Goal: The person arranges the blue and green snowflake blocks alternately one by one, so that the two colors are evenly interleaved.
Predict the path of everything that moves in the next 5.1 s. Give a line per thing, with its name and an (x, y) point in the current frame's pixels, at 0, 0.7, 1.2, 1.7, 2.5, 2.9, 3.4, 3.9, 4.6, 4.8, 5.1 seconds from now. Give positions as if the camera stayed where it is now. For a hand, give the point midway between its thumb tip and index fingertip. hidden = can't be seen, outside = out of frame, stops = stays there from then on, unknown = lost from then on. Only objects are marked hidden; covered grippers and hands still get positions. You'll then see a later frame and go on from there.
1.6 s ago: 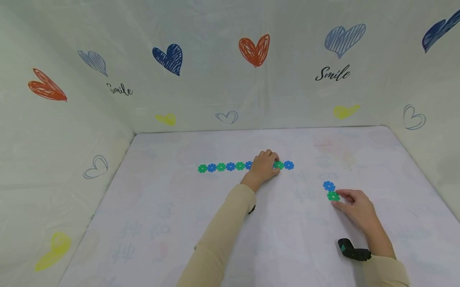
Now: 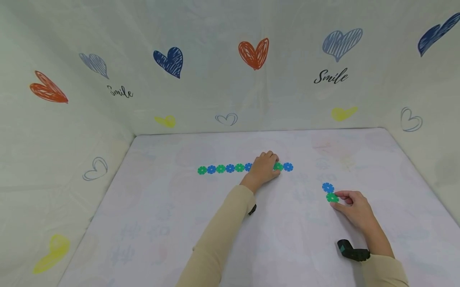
green snowflake block: (332, 198) (332, 198) (332, 197) (332, 198) (332, 197) (332, 198) (332, 197) (327, 189) (305, 172) (303, 169) (301, 167)
left hand: (277, 166) (286, 167) stops
right hand: (335, 201) (335, 201) (335, 201) (335, 201) (335, 201) (335, 202) (335, 201) (329, 190) (307, 171) (305, 169) (303, 167)

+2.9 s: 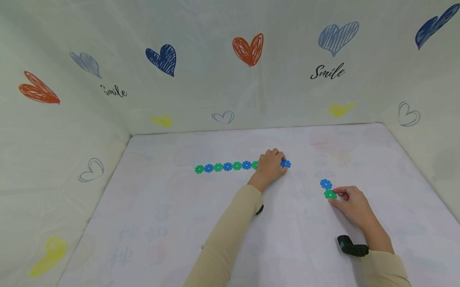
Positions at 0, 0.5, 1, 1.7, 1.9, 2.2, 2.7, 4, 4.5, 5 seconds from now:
green snowflake block: (330, 195) (330, 194) (325, 185) (303, 169) (301, 166) (298, 164) stops
right hand: (333, 198) (333, 197) (327, 187) (305, 168) (302, 166) (300, 164) stops

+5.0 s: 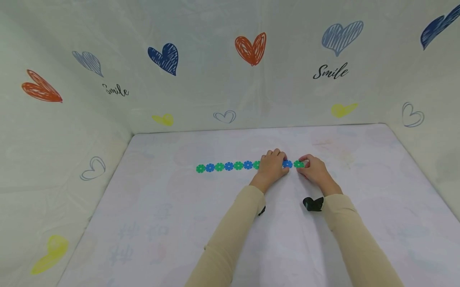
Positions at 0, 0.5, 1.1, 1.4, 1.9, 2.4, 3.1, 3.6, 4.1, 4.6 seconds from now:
right hand: (299, 165) (298, 165) (298, 164) (299, 163) (319, 164) (333, 179) (330, 186) stops

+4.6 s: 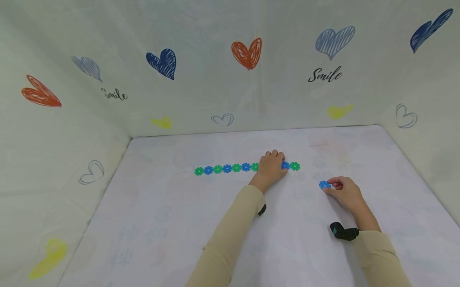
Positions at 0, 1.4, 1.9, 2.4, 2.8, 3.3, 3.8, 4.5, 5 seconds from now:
blue snowflake block: (325, 185) (325, 185) (325, 185) (325, 185) (324, 185) (324, 184) (318, 177) (308, 165) (306, 165)
right hand: (327, 187) (327, 188) (327, 187) (327, 187) (327, 187) (326, 185) (320, 176) (310, 164) (308, 164)

